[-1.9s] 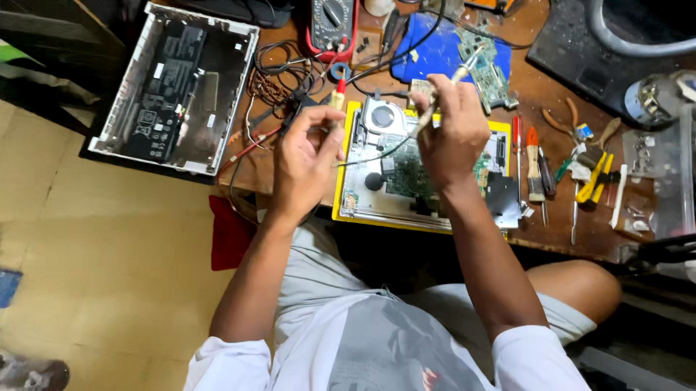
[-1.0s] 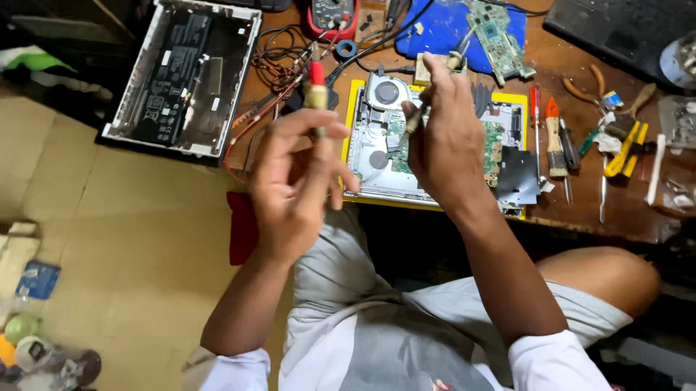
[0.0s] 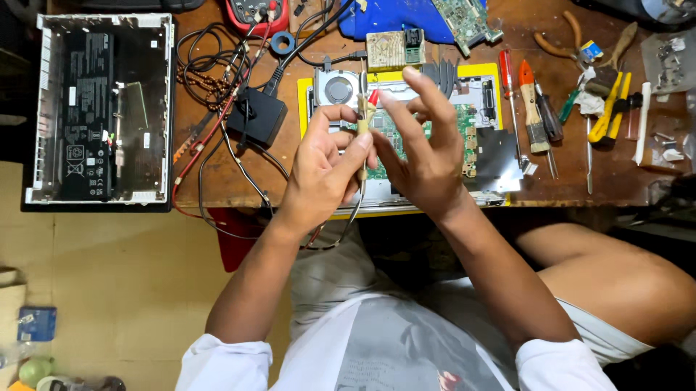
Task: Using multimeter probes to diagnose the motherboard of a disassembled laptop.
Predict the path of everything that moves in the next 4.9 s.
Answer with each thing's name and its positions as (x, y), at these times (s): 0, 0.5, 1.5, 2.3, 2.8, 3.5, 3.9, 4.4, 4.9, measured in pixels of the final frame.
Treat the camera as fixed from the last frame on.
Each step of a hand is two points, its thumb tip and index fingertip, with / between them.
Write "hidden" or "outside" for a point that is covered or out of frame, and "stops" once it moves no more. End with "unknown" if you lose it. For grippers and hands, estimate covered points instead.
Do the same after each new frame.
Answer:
red multimeter probe: (369, 113) (406, 126) (470, 148) (490, 136) (473, 137) (482, 130) (496, 144) (468, 171) (474, 163)
black multimeter probe: (363, 136) (360, 149) (314, 117) (313, 111) (296, 107) (293, 111) (336, 91) (413, 98) (405, 102)
green laptop motherboard: (419, 141) (419, 141) (419, 141) (413, 139) (404, 133) (392, 133) (396, 133) (394, 146) (394, 146)
left hand: (367, 140)/(360, 125) (359, 159)/(350, 136) (324, 115)/(332, 94) (324, 107)/(331, 96) (303, 104)/(315, 93) (302, 102)/(310, 91) (357, 83)/(368, 71) (430, 114)/(438, 106) (426, 117)/(430, 110)
right hand: (367, 122)/(399, 91) (360, 142)/(350, 126) (448, 130)/(460, 119) (483, 122)/(496, 108) (464, 120)/(473, 105) (480, 119)/(479, 104) (485, 125)/(496, 113) (449, 148)/(455, 142) (456, 140)/(458, 138)

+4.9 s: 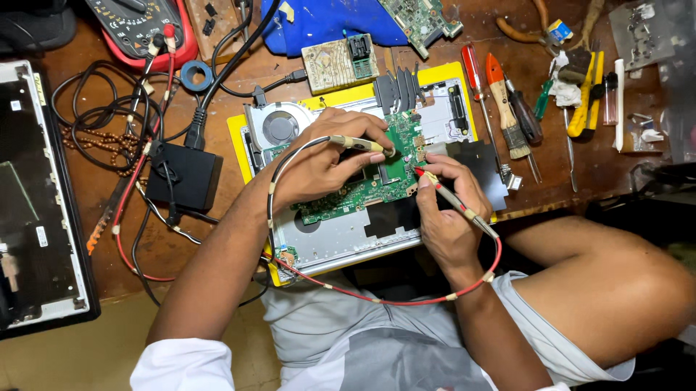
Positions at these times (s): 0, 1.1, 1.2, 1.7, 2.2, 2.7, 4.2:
black multimeter probe: (359, 143) (361, 140) (362, 141) (357, 144) (356, 143) (357, 141) (369, 160)
left hand: (388, 158)/(391, 149) (388, 151)/(391, 147) (387, 150)/(390, 147) (376, 154)/(380, 149) (373, 154)/(381, 152) (383, 153)/(384, 150) (392, 175)/(391, 172)
right hand: (427, 173)/(429, 170) (424, 167)/(424, 164) (423, 168)/(423, 164) (416, 171)/(416, 168) (419, 170)/(414, 165) (417, 170)/(416, 168) (423, 176)/(421, 178)

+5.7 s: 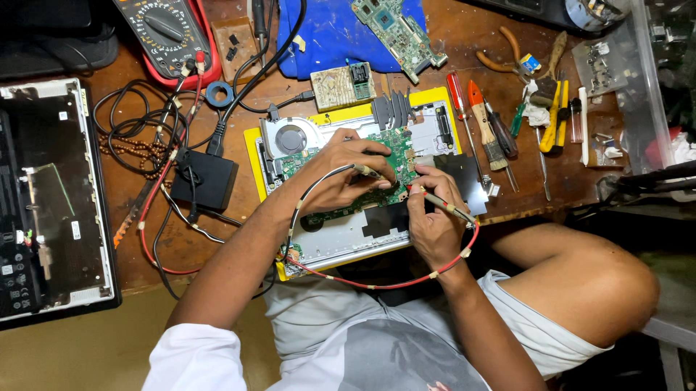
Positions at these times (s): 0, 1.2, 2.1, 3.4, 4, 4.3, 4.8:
red multimeter probe: (440, 202) (439, 208) (419, 223) (448, 180) (445, 186) stops
black multimeter probe: (372, 173) (307, 129) (354, 179) (263, 192) (248, 191) (226, 187) (252, 177)
green laptop motherboard: (346, 177) (346, 177) (346, 177) (351, 183) (353, 188) (353, 189) (360, 194)
left hand: (387, 184)/(386, 182) (336, 138)/(341, 128) (371, 194)/(377, 188) (289, 175)/(291, 163) (272, 172)/(274, 162) (251, 162)/(249, 152) (265, 153)/(260, 145)
right hand: (416, 184)/(413, 184) (417, 183)/(421, 176) (397, 204)/(401, 203) (434, 159)/(429, 142) (423, 176)/(421, 150) (419, 180)/(422, 157) (429, 174)/(435, 154)

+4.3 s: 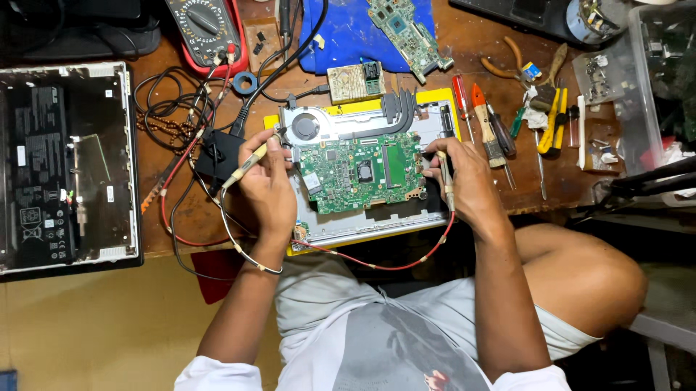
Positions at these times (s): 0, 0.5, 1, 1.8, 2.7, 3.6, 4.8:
red multimeter probe: (447, 179) (451, 180) (460, 187) (443, 200) (448, 203) (418, 212) (468, 215)
black multimeter probe: (248, 164) (271, 158) (267, 181) (317, 211) (312, 220) (311, 219) (279, 201)
green laptop motherboard: (362, 172) (368, 177) (372, 183) (372, 183) (367, 182) (367, 180) (344, 170)
small silver metal shield cover: (430, 162) (440, 162) (426, 162) (420, 166) (411, 173) (400, 170) (381, 156)
left hand: (272, 142)/(271, 135) (285, 136)/(281, 130) (283, 151)/(290, 155) (333, 193)/(322, 195) (344, 220)/(314, 205) (346, 219)/(315, 207) (297, 169)/(283, 173)
right hand: (424, 172)/(427, 151) (433, 168)/(440, 149) (433, 166)/(435, 156) (436, 177)/(423, 164) (417, 175)/(428, 173) (407, 175)/(411, 183) (452, 164)/(425, 169)

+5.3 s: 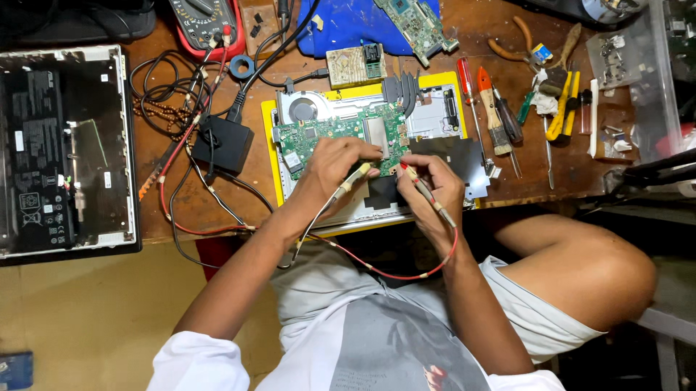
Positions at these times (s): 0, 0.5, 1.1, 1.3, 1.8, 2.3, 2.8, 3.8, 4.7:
red multimeter probe: (426, 192) (425, 188) (425, 187) (425, 187) (428, 171) (425, 168) (424, 168) (440, 172) (407, 167)
black multimeter probe: (352, 179) (359, 185) (358, 189) (356, 191) (355, 131) (359, 125) (363, 123) (331, 106) (343, 143)
left hand: (379, 170)/(382, 156) (381, 174)/(378, 167) (385, 170)/(375, 175) (385, 170)/(374, 173) (377, 138)/(374, 129) (379, 139)/(379, 132) (380, 140)/(376, 133) (365, 113)/(368, 107) (205, 137)/(211, 119)
right hand: (401, 173)/(405, 161) (399, 171)/(400, 161) (398, 169)/(399, 160) (399, 167)/(398, 159) (399, 155)/(401, 144) (396, 154)/(397, 144) (396, 155)/(397, 145) (415, 145)/(421, 131) (374, 147)/(372, 140)

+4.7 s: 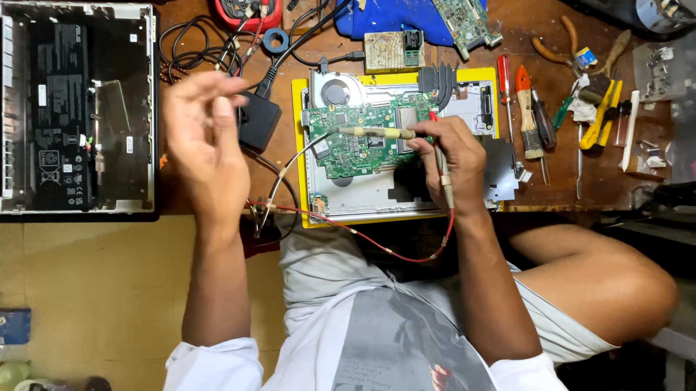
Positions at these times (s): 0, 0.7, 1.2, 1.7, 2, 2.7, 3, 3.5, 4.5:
red multimeter probe: (442, 163) (441, 196) (427, 203) (422, 204) stops
black multimeter probe: (377, 131) (367, 203) (381, 211) (382, 207) (377, 205) stops
left hand: (244, 110)/(252, 92) (385, 184)/(383, 171) (398, 188)/(395, 177) stops
right hand: (410, 139)/(408, 132) (426, 174)/(424, 157) (405, 179)/(410, 175) stops

